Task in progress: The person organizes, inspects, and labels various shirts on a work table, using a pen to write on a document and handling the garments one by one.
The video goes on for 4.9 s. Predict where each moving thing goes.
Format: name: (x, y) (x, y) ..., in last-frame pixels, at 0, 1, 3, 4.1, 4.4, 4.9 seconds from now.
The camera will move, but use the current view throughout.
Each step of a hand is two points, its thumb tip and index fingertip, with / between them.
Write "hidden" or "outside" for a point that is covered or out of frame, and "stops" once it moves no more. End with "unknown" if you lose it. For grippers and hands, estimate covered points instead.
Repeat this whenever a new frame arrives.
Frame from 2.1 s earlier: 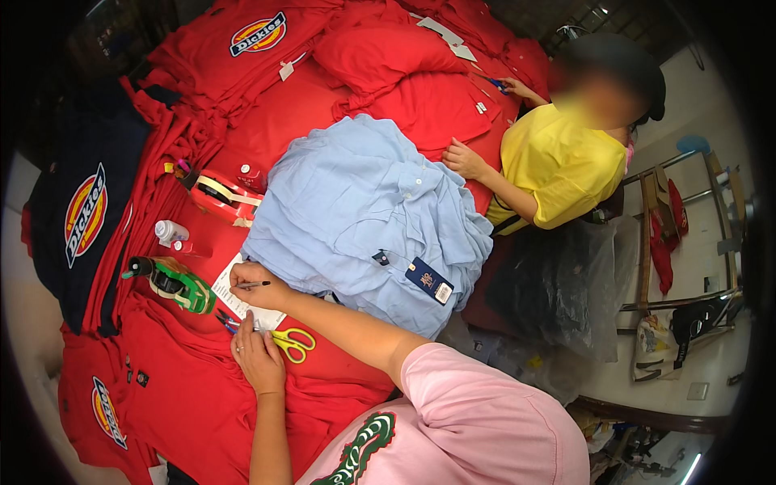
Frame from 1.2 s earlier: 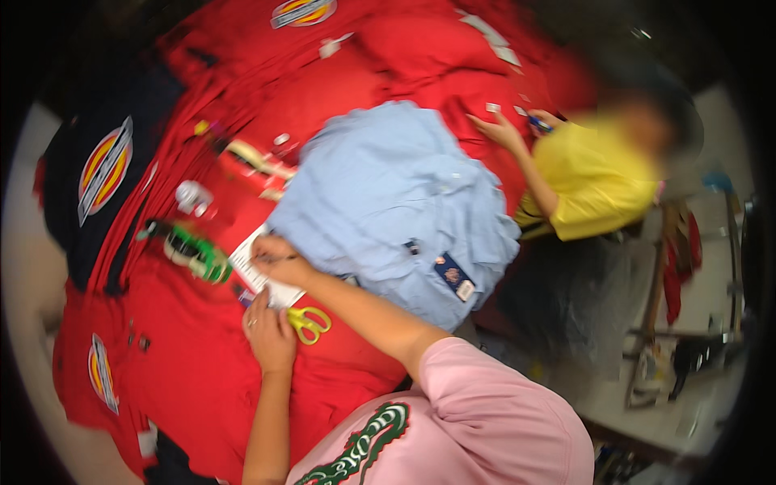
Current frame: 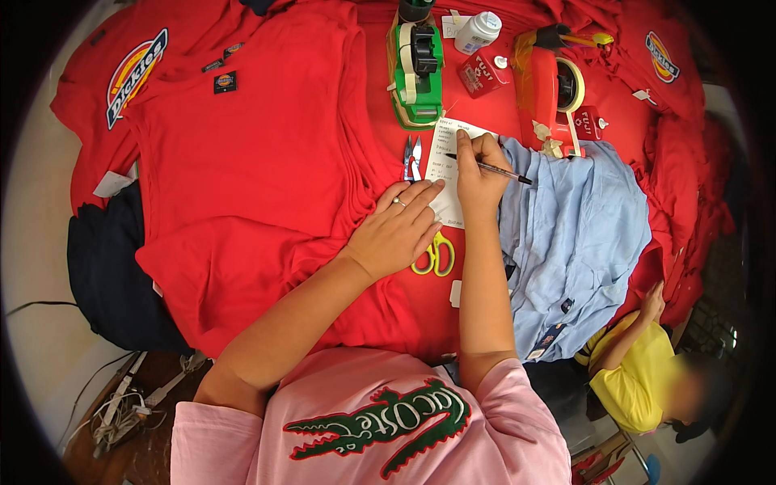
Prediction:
ballpoint pen: (490, 169) (488, 169) (492, 170) (506, 177) (494, 229) (430, 326)
right hand: (459, 134)/(468, 160) (460, 135)/(468, 158) (463, 136)/(469, 159) (479, 136)/(481, 147) (465, 191)/(472, 185) (413, 307)/(427, 295)

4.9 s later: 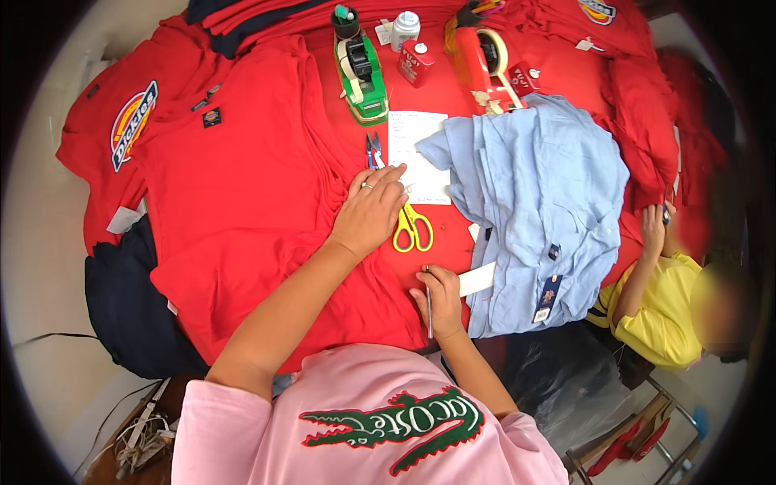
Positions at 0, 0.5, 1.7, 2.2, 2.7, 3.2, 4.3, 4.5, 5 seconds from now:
ballpoint pen: (429, 306) (430, 320) (462, 313) (435, 293) (457, 301) (464, 275) (426, 292) stops
left hand: (402, 196)/(398, 188) (378, 304)/(388, 291) (294, 280)/(261, 243) (297, 278)/(267, 240) (291, 280)/(262, 243) unknown
right hand: (410, 290)/(420, 274) (448, 304)/(439, 283) (448, 294)/(443, 289) (431, 262)/(433, 248) (448, 266)/(449, 248) (441, 243)/(447, 256) (426, 256)/(427, 247) stops

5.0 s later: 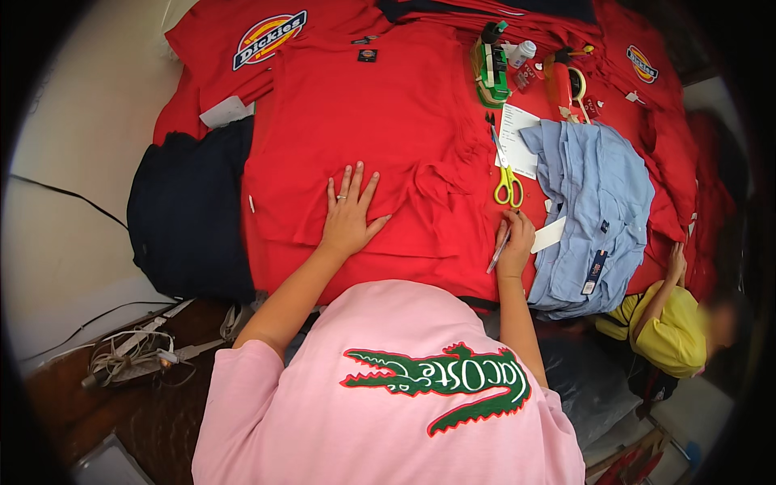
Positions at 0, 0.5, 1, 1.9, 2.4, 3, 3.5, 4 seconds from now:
ballpoint pen: (498, 250) (498, 249) (499, 249) (498, 249) (499, 249) (548, 213) (549, 145) (548, 147)
right hand: (504, 222)/(508, 212) (505, 222)/(508, 212) (504, 223)/(507, 213) (504, 223)/(507, 213) (505, 223)/(507, 214) (535, 177)/(531, 171) (521, 118)/(530, 121) (523, 119)/(528, 132)

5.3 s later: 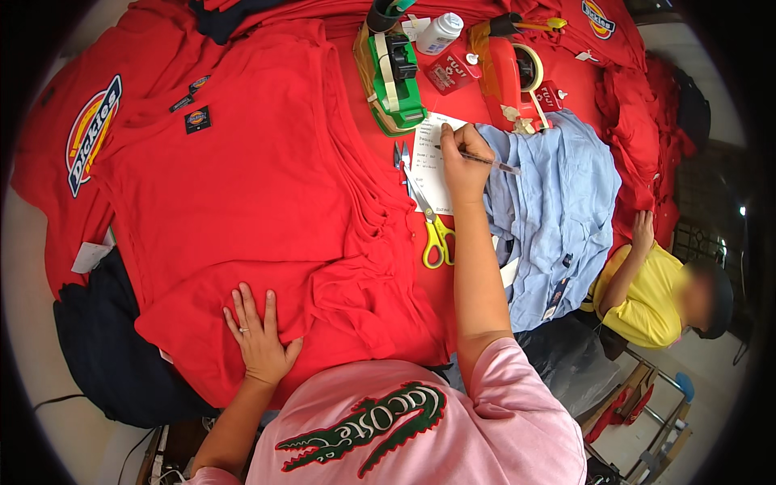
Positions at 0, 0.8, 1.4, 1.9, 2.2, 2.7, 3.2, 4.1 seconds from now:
ballpoint pen: (480, 159) (481, 160) (493, 153) (484, 74) outside hidden hidden hidden
right hand: (442, 127)/(453, 148) (446, 127)/(456, 149) (462, 116)/(466, 140) (446, 49)/(448, 52) outside (411, 64)/(434, 35) (515, 284)/(549, 275) (372, 333)/(359, 322)

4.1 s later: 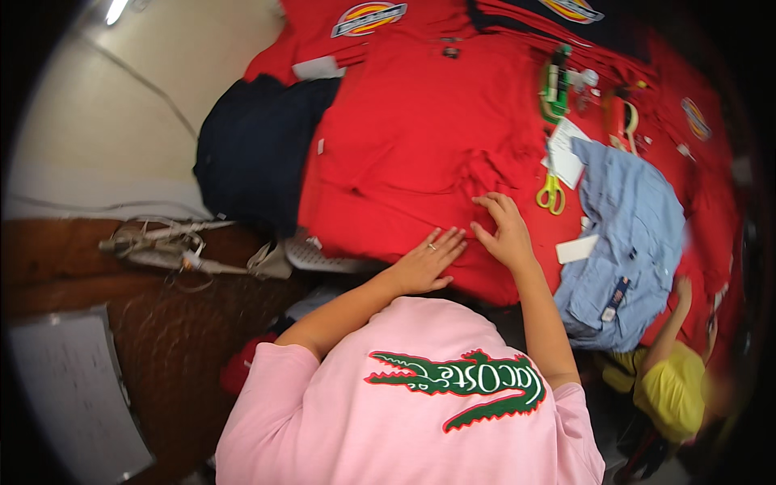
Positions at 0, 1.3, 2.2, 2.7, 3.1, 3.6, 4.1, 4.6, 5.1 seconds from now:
red Dickies shirt: (424, 206) (418, 228) (426, 191) (429, 215) (436, 262) (425, 159) (195, 321) (424, 2) (439, 155)
left hand: (451, 277)/(465, 243) (378, 260)/(372, 238) (323, 170)/(366, 149) (386, 195)/(398, 191) (293, 229)/(299, 218) (114, 162)/(103, 152) (54, 353)/(26, 322) (129, 105)/(107, 80) (328, 238)/(322, 223)
right hand: (482, 221)/(482, 201) (438, 244)/(439, 245) (472, 160)/(477, 138) (435, 266)/(363, 191) (584, 326)/(588, 296) unknown

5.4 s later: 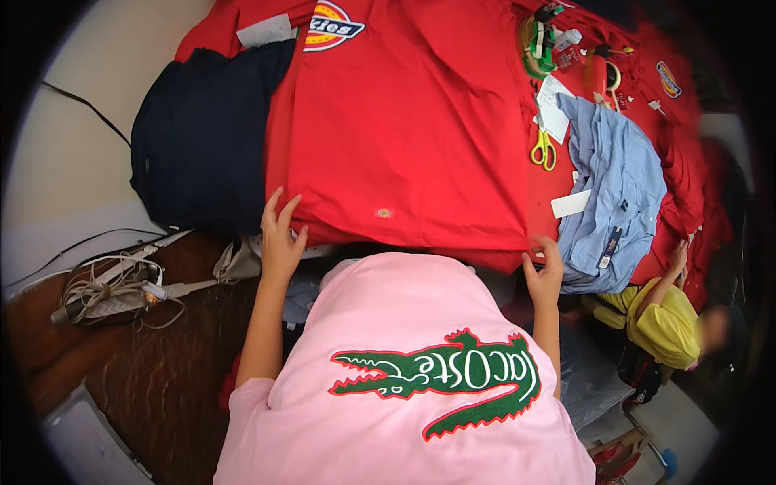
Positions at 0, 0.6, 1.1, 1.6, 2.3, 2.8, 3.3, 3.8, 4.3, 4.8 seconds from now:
red Dickies shirt: (410, 133) (396, 134) (401, 163) (409, 150) (422, 149) (426, 147) (426, 147) (426, 147) (403, 138) (421, 158)
small red Fuji bottle: (569, 57) (569, 57) (569, 57) (569, 57) (569, 57) (569, 57) (569, 57) (569, 57) (566, 62) (596, 98)
left hand: (301, 224)/(296, 202) (280, 230)/(272, 224) (287, 291)/(281, 283) (375, 182)/(366, 141) (403, 112)/(404, 97) (417, 86)/(419, 65) (413, 84)/(421, 69) (403, 82)/(410, 69) (402, 54)/(397, 56) (396, 171)/(403, 168)
right hand: (527, 256)/(530, 245) (526, 246)/(527, 239) (508, 306)/(503, 301) (454, 186)/(466, 148) (592, 135)/(592, 118) unknown

